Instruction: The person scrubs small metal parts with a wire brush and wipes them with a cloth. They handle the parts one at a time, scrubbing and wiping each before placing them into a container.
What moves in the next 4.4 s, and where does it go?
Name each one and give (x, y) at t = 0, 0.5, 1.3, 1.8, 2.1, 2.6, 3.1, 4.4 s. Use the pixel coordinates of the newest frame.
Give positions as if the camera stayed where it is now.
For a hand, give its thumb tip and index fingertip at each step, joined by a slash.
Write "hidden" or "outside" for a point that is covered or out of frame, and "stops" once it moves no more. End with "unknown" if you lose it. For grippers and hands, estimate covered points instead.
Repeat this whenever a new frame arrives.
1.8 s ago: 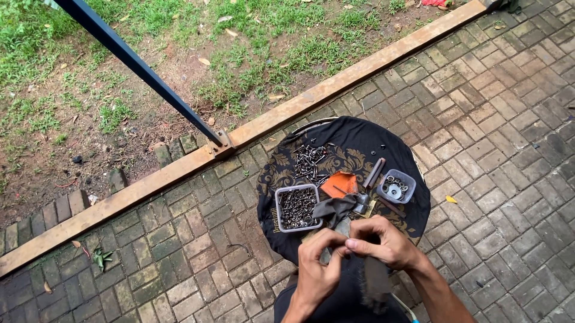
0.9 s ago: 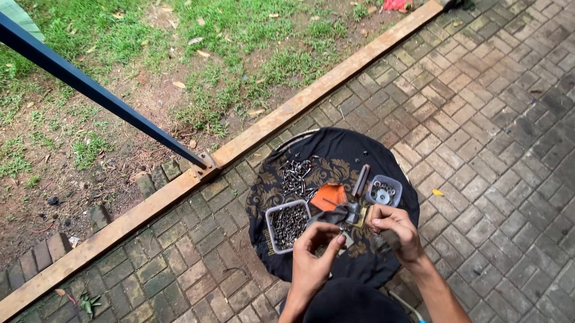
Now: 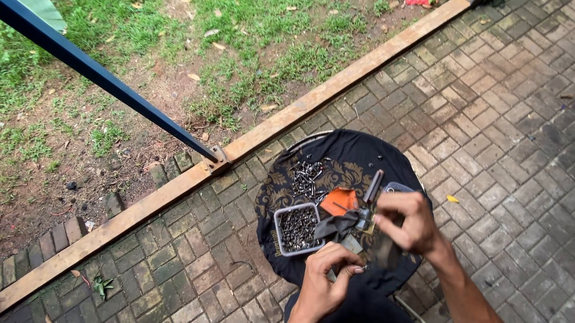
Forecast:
wooden wire brush: (386, 244) (381, 257) (387, 231) (388, 286) (390, 293) (388, 250) (379, 264) (376, 251)
small metal bolt: (364, 268) (356, 248) (369, 254) (366, 256) (364, 257) (360, 259) hidden (351, 267)
left hand: (360, 263)/(361, 269) (350, 247)/(354, 248) (360, 253)/(366, 254) (354, 256)/(360, 256) (353, 258)/(359, 258) (347, 257)/(358, 256) (348, 259)/(359, 256) (342, 260)/(347, 265)
right hand: (378, 221)/(389, 227) (364, 233)/(378, 236) (380, 205)/(387, 210) (362, 254)/(370, 254) (360, 258)/(372, 259) (370, 214)/(379, 217) (359, 228)/(367, 232) (362, 213)/(375, 217)

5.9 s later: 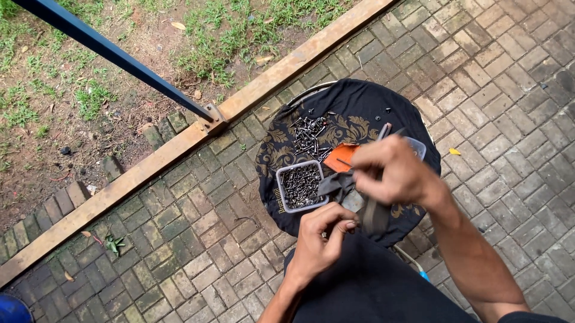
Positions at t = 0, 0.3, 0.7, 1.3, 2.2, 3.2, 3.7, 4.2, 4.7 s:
wooden wire brush: (376, 210) (379, 222) (385, 223) (385, 208) (375, 207) (366, 235) (371, 212) (373, 246) (367, 255)
small metal bolt: (358, 223) (358, 225) (357, 225) (360, 219) (352, 213) (340, 216) (345, 220) hidden hidden
left hand: (350, 218)/(354, 226) (352, 221)/(356, 230) (348, 219)/(356, 229) (352, 214)/(362, 222) (342, 208)/(350, 215) (330, 213)/(338, 217) (336, 214)/(344, 220) (347, 221)/(344, 231) (336, 220)/(340, 229)
right hand: (360, 173)/(371, 181) (355, 187)/(368, 195) (366, 187)/(376, 195) (369, 173)/(381, 176) (364, 169)/(374, 179) (343, 195)/(355, 199) (357, 172)/(374, 177) (353, 202)/(364, 207) (328, 226)/(349, 232)

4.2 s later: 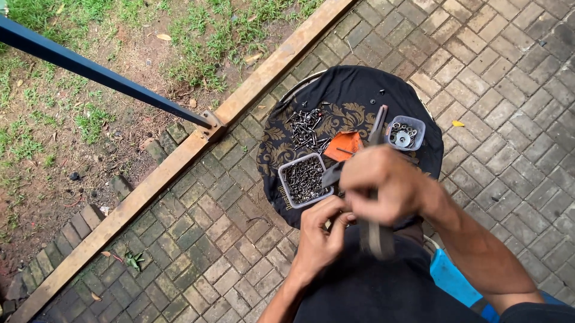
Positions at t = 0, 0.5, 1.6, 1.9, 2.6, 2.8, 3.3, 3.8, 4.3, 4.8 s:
wooden wire brush: (377, 233) (374, 243) (372, 191) (371, 189) (371, 203) (366, 197) (381, 217) (397, 231) (399, 233) (392, 243)
left hand: (350, 211)/(349, 222) (339, 212)/(344, 221) (342, 207)/(348, 213) (347, 205)/(349, 215) (338, 205)/(342, 214) (337, 210)/(342, 216) (339, 199)/(342, 211) (344, 203)/(348, 214) (350, 206)/(355, 214) (343, 207)/(348, 204)
right hand: (352, 192)/(364, 196) (332, 219)/(353, 222) (348, 156)/(366, 162) (348, 153)/(364, 160) (344, 164)/(363, 169) (343, 156)/(360, 166) (342, 184)/(363, 189) (350, 203)/(365, 212) (348, 204)/(367, 220) (343, 212)/(338, 214)

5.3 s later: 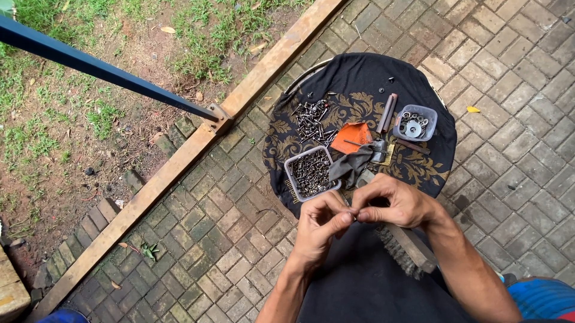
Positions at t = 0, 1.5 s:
left hand: (351, 214)/(350, 215) (347, 201)/(342, 213)
right hand: (353, 212)/(350, 223) (352, 216)/(362, 219)

